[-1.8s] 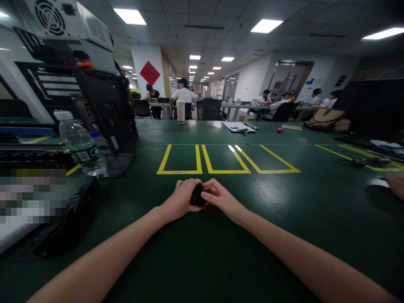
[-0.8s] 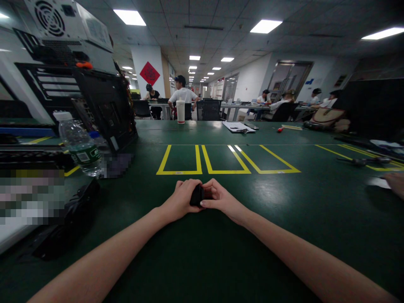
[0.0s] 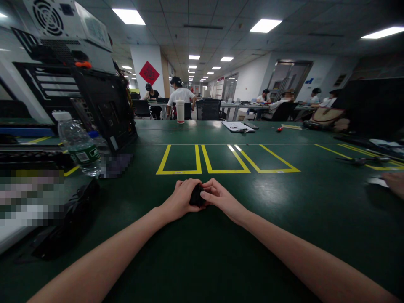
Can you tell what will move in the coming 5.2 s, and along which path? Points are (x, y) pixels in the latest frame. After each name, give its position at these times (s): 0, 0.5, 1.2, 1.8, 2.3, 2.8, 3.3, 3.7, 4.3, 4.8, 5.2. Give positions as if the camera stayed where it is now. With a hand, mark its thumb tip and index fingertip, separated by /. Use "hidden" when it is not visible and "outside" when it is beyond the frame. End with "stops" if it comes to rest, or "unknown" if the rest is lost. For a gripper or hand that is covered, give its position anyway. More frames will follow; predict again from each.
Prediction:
right hand: (204, 194)/(203, 190) (203, 199)/(203, 189) (204, 194)/(203, 189) (204, 196)/(204, 190) (203, 203)/(203, 190) (203, 197)/(202, 188) (203, 195)/(203, 189) (204, 200)/(204, 190) (203, 201)/(203, 190) (203, 204)/(203, 190) (203, 197)/(201, 188)

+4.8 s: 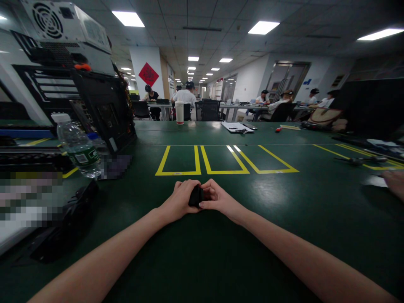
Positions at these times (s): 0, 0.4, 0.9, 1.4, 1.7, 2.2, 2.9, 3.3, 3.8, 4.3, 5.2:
right hand: (202, 205)/(202, 191) (201, 197)/(200, 189) (202, 196)/(201, 189) (203, 195)/(203, 191) (202, 196)/(201, 190) (202, 197)/(202, 189) (202, 197)/(201, 189) (203, 198)/(204, 190) (204, 196)/(203, 188) (198, 198)/(198, 191) (200, 200)/(199, 192)

